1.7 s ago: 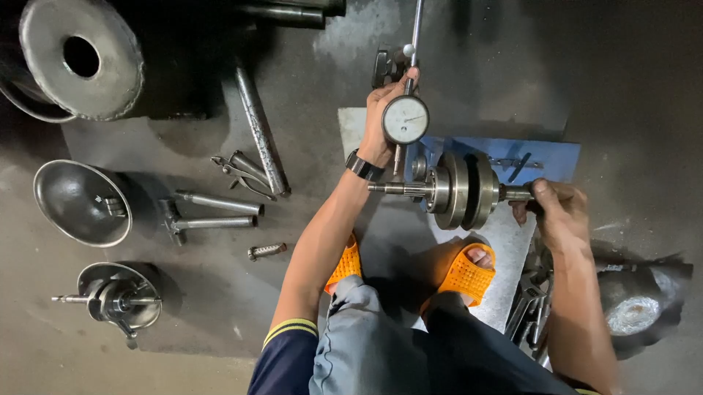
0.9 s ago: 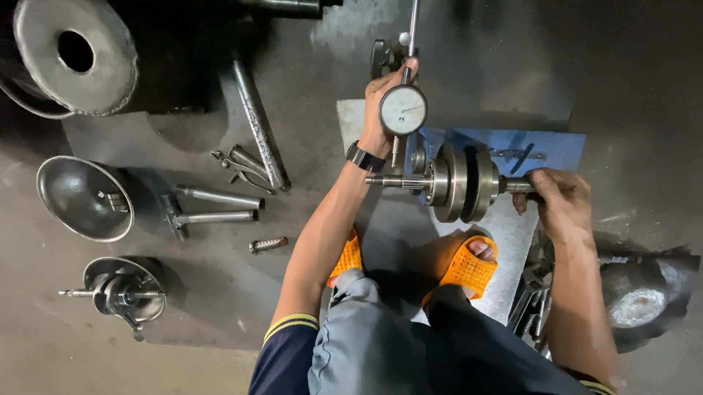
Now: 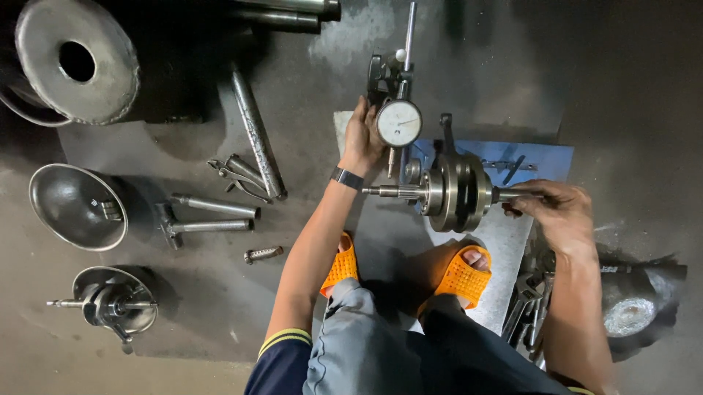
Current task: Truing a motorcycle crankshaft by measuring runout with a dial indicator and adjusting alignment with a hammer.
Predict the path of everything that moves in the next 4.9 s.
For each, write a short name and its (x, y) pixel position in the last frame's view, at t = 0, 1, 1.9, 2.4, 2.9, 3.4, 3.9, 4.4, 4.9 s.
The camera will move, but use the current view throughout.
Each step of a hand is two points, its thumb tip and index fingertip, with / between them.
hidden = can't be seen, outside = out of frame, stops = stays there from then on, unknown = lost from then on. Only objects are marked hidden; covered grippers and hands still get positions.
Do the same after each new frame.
left hand: (363, 98)/(383, 96) (402, 98)/(371, 40) (387, 97)/(377, 52) (380, 97)/(374, 50) (383, 94)/(376, 50) (386, 94)/(375, 51) (375, 97)/(373, 52) stops
right hand: (517, 201)/(516, 191) (505, 217)/(511, 177) (512, 209)/(513, 185) (514, 202)/(513, 189) (518, 197)/(519, 193) (521, 203)/(509, 186) (513, 202)/(515, 193) (511, 210)/(509, 183) (525, 199)/(524, 191)

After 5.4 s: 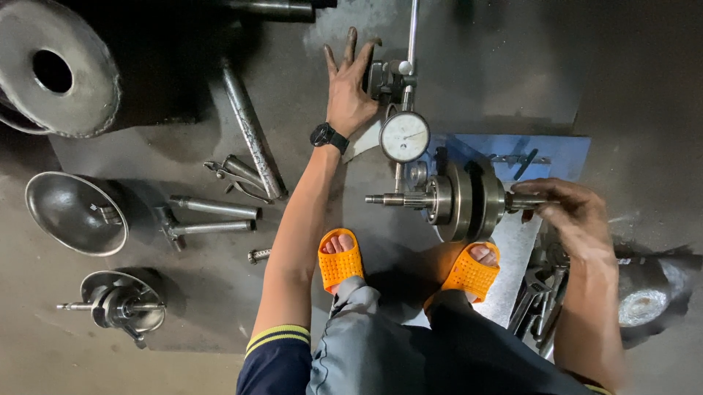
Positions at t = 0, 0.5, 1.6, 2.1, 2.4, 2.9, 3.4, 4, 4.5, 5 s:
steel motorcycle crankshaft with bearing: (467, 200) (466, 199) (468, 203) (485, 266) (535, 359) outside outside outside outside (651, 360)
left hand: (387, 89)/(378, 40) (383, 89)/(377, 40) (385, 186)/(381, 177) (424, 262)/(431, 266) (510, 329)/(543, 330) outside outside (664, 276)/(656, 253) outside (564, 348)/(568, 330)
right hand: (540, 210)/(532, 192) (530, 210)/(527, 191) (529, 203)/(523, 194) (536, 274)/(539, 263) (598, 342)/(540, 296) outside outside outside outside outside

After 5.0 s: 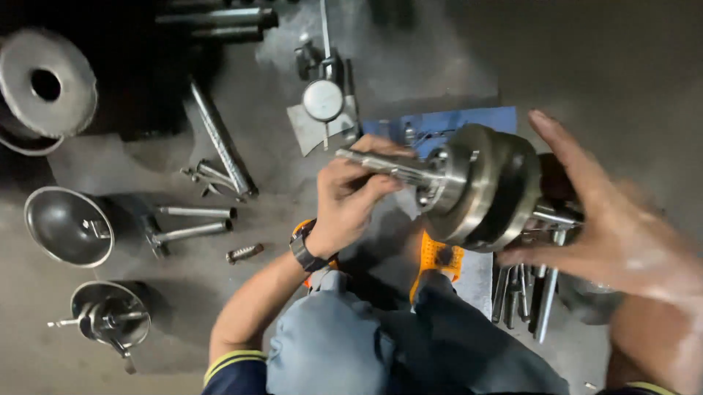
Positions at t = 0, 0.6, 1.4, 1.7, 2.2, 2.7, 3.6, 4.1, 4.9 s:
steel motorcycle crankshaft with bearing: (483, 189) (384, 152) (384, 147) (401, 163) (396, 162) stops
left hand: (402, 177)/(409, 169) (332, 161)/(337, 170) (330, 172)/(331, 170) (345, 202)/(348, 195) (347, 204)/(352, 199) stops
right hand: (510, 263)/(536, 120) (432, 164)/(436, 140) (441, 145)/(436, 116) (458, 149)/(454, 151) (450, 155)/(447, 147) (458, 156)/(446, 132) (451, 158)/(444, 145) (447, 167)/(439, 123) (447, 161)/(442, 142)

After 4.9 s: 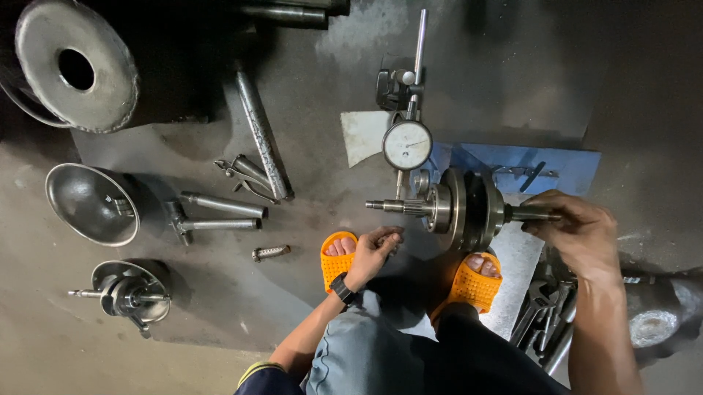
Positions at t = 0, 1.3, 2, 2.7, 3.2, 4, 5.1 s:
steel motorcycle crankshaft with bearing: (467, 208) (503, 367) outside outside outside outside (462, 217)
left hand: (397, 237)/(403, 230) (418, 293)/(471, 307) outside (650, 300)/(633, 279) (637, 318)/(628, 301) outside (405, 222)/(410, 219)
right hand: (531, 227)/(532, 206) outside/(529, 347) outside/(696, 351) outside outside outside (513, 235)/(512, 211)

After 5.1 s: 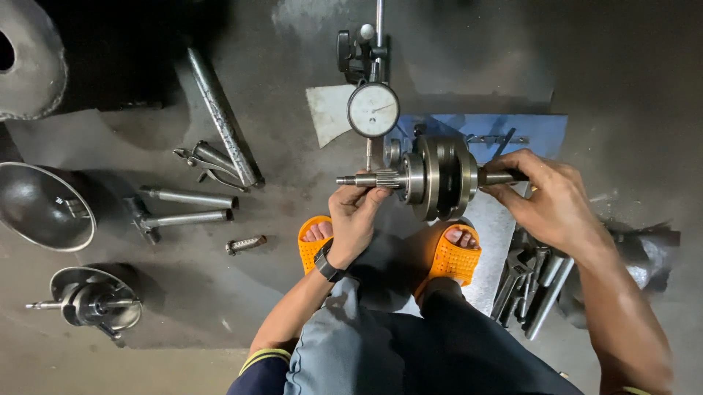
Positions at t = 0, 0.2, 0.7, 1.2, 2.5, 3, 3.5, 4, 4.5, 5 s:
left hand: (386, 187)/(390, 184) (384, 186)/(388, 182) (371, 215)/(375, 203) (375, 222)/(380, 212) (374, 219)/(380, 210) (343, 175)/(341, 181) (345, 76)/(338, 7) (350, 69)/(337, 11) (362, 67)/(338, 12) (354, 68)/(339, 11)
right hand: (494, 192)/(491, 169) (495, 192)/(491, 167) (518, 172)/(519, 170) (507, 184)/(505, 176) (504, 186)/(501, 172) (508, 189)/(502, 152) (508, 172)/(512, 171) (500, 180)/(499, 177) (501, 182)/(500, 172) (513, 185)/(497, 156)

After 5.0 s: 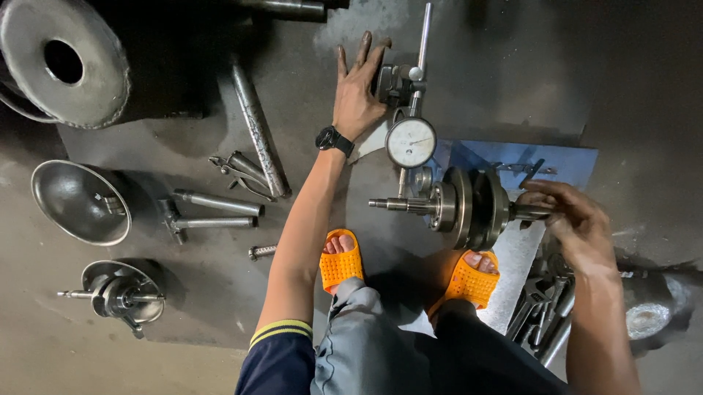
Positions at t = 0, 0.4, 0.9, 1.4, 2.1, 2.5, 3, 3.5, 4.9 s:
steel motorcycle crankshaft with bearing: (472, 208) (472, 208) (471, 208) (471, 208) (470, 208) (470, 208) (470, 208) (473, 210) (660, 379)
left hand: (395, 93)/(387, 41) (397, 92)/(386, 41) (403, 92)/(386, 41) (402, 92)/(386, 42) (401, 92)/(388, 43) (400, 91)/(387, 43) (396, 90)/(387, 42) (377, 172)/(371, 155) outside
right hand: (550, 222)/(535, 192) (550, 206)/(560, 206) (536, 219)/(537, 207) (533, 231)/(539, 197) (535, 216)/(534, 209) (532, 230)/(534, 197) (536, 213)/(534, 211) (530, 231)/(535, 195) (659, 354)/(594, 297)

